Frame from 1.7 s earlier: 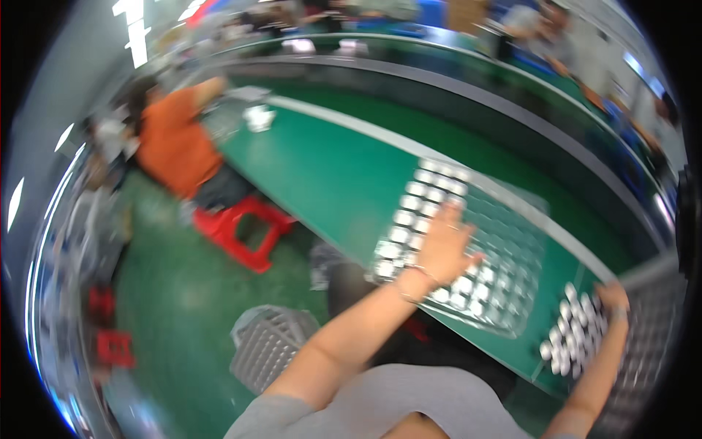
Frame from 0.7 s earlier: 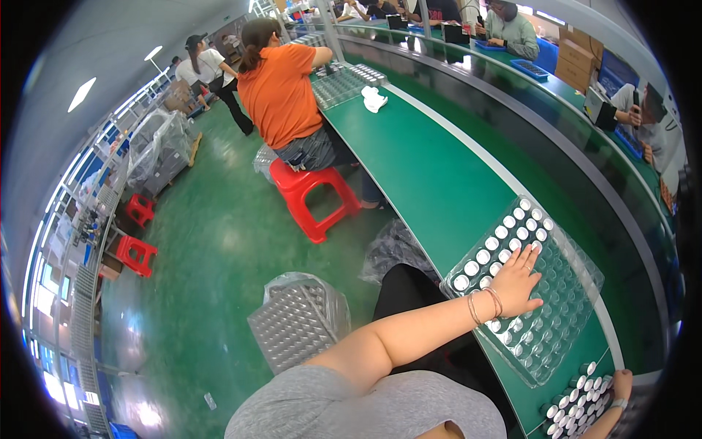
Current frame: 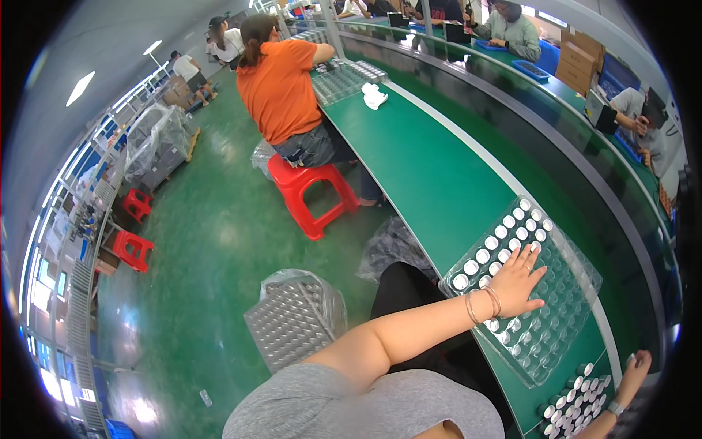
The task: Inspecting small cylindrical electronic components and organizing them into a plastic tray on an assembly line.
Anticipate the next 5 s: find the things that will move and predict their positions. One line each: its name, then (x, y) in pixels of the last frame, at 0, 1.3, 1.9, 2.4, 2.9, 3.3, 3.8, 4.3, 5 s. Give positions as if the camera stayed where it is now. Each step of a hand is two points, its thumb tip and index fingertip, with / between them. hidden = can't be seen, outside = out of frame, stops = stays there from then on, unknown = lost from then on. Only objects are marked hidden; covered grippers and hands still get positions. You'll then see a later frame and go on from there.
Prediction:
small silver cylinder with white cap: hidden (565, 277) (552, 288) (546, 288) (546, 290) (545, 291) (549, 293) (548, 295) (553, 288)
left hand: (541, 302)/(542, 266) (532, 287)/(539, 264) (532, 293)/(539, 270) (528, 294)/(538, 270) (528, 295)/(539, 273) (526, 289)/(534, 272) (526, 291)/(535, 260) (525, 292)/(538, 264) (526, 290)/(532, 251)
right hand: (637, 361)/(642, 352) (564, 283)/(571, 267) (555, 294)/(557, 279) (546, 294)/(549, 279) (548, 294)/(550, 278) (549, 293)/(550, 281) (540, 301)/(558, 275) (539, 304)/(556, 274) (545, 298)/(558, 275)

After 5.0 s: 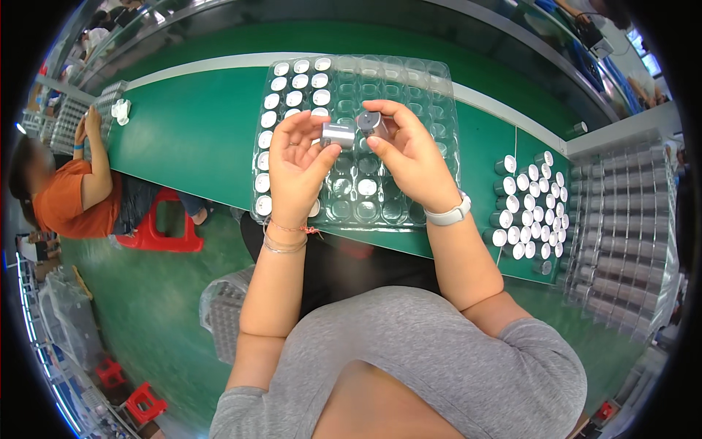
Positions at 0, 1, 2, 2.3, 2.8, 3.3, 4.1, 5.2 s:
small silver cylinder with white cap: (338, 135) (339, 142) (316, 155) (316, 154) (318, 154) (317, 158) (314, 166) hidden
small silver cylinder with white cap: (372, 123) (363, 137) (351, 145) (350, 145) (350, 147) (349, 147) (354, 142) (354, 154)
left hand: (339, 152)/(308, 110) (343, 159)/(325, 114) (338, 143)/(337, 140) stops
right hand: (371, 141)/(366, 105) (370, 152)/(356, 123) (365, 154)/(346, 132) (365, 154)/(345, 133) (365, 155)/(346, 132) (365, 154)/(345, 134) (355, 161)/(352, 134) (354, 173)/(349, 149)

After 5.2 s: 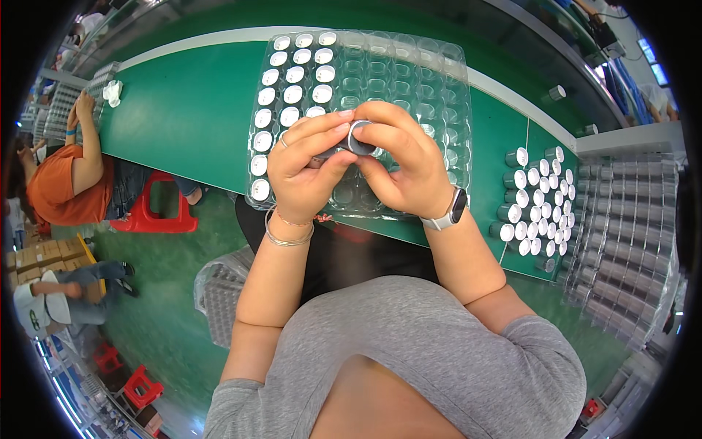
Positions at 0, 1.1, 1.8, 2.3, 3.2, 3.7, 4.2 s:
small silver cylinder with white cap: hidden (312, 138) (318, 147) (335, 156) (329, 158) (311, 155) hidden
small silver cylinder with white cap: (362, 137) (354, 127) (353, 128) (364, 139) (360, 139) (342, 131) (379, 137)
left hand: (360, 156)/(346, 127) (341, 119)/(341, 117) (356, 148)/(339, 114) (366, 155)/(360, 125) (361, 155)/(350, 128) (352, 153)/(338, 123) (378, 156)/(369, 122)
right hand: (360, 157)/(358, 131) (366, 140)/(356, 106) (379, 134)/(356, 100) (369, 122)/(350, 117) (379, 118)/(347, 118) (367, 117)/(336, 114) (385, 121)/(370, 114)

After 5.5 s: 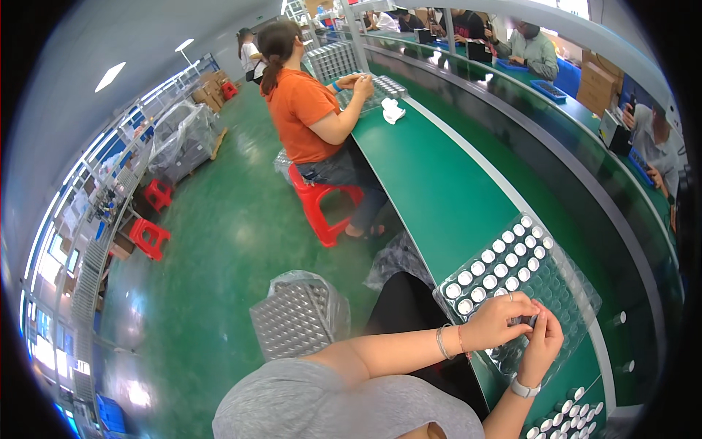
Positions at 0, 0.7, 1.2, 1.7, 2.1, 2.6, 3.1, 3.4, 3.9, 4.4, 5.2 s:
small silver cylinder with white cap: hidden hidden hidden hidden (525, 317) (527, 317) (530, 318) (530, 318) (529, 315) (526, 316) (511, 285)
small silver cylinder with white cap: (531, 320) (533, 320) (535, 322) (537, 321) (543, 314) (553, 318) (556, 321) (555, 321) (556, 321) (555, 322) (561, 329)
left hand: (525, 328)/(535, 311) (525, 327)/(535, 310) (526, 328)/(536, 311) (526, 328)/(537, 311) (528, 326)/(541, 304) (525, 319)/(543, 286) (526, 327)/(545, 293) (526, 327)/(542, 286) (529, 319)/(539, 277) (526, 316)/(537, 274) (509, 278)/(519, 253)
right hand: (544, 312)/(536, 304) (547, 312)/(536, 303) (546, 313)/(536, 304) (546, 314)/(537, 304) (544, 312)/(543, 300) (563, 313)/(553, 300) (568, 319)/(554, 308) (568, 320)/(555, 307) (569, 319)/(556, 306) (568, 320)/(553, 308) (573, 325)/(557, 314)

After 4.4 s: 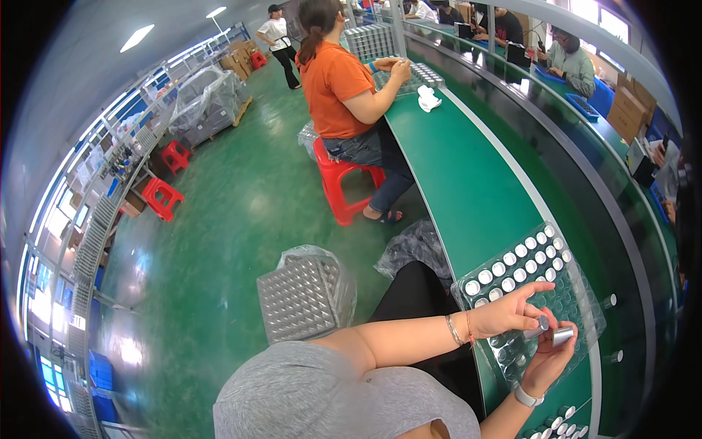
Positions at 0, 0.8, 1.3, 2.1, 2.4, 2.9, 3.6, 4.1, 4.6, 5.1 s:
small silver cylinder with white cap: (539, 325) (528, 291) (538, 325) (542, 295) (534, 298) (534, 307) (525, 278) (527, 270) (528, 275) (538, 318)
small silver cylinder with white cap: (563, 336) (568, 343) (564, 344) (572, 346) (548, 321) (540, 319) (557, 324) (506, 338) (497, 336) (496, 336)
left hand: (540, 325)/(554, 285) (529, 284)/(540, 261) (539, 318)/(560, 296) (538, 307)/(550, 268) (526, 311)/(542, 265) (526, 319)/(545, 276) (525, 283)/(527, 251) (522, 272)/(522, 248) (522, 277)/(523, 251) (525, 294)/(536, 260)
right hand: (575, 336)/(564, 321) (580, 341)/(567, 328) (579, 341)/(565, 330) (580, 344)/(571, 327) (537, 327)/(552, 308) (530, 327)/(548, 307) (560, 323)/(573, 312) (492, 342)/(511, 324) (489, 347)/(506, 329) (532, 319)/(544, 308)

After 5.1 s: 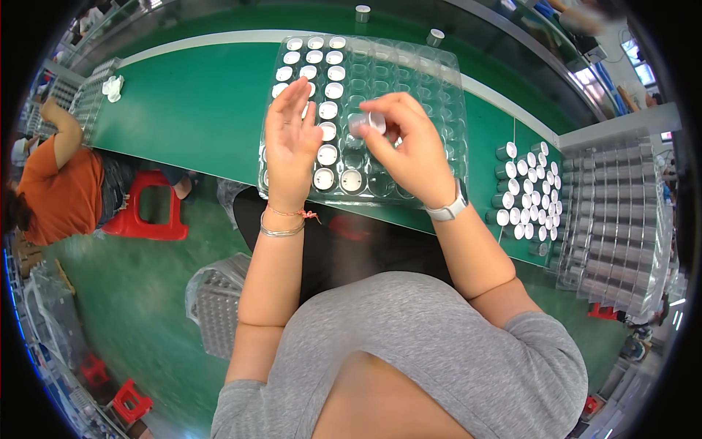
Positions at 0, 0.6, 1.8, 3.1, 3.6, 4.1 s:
small silver cylinder with white cap: (362, 13) (362, 13) (362, 13) (398, 153) (371, 125) (365, 135)
small silver cylinder with white cap: (435, 37) (435, 37) hidden (432, 177) (432, 138) (430, 123)
left hand: (323, 124)/(297, 83) (314, 121)/(299, 87) (397, 190)/(388, 138) (407, 166)/(393, 119) (387, 132)/(380, 101) (392, 140)/(382, 113)
right hand: (362, 133)/(363, 109) (348, 195)/(352, 146) (369, 21)/(373, 1) (415, 128)/(407, 130) (435, 107)/(428, 108) (425, 120)/(419, 104)

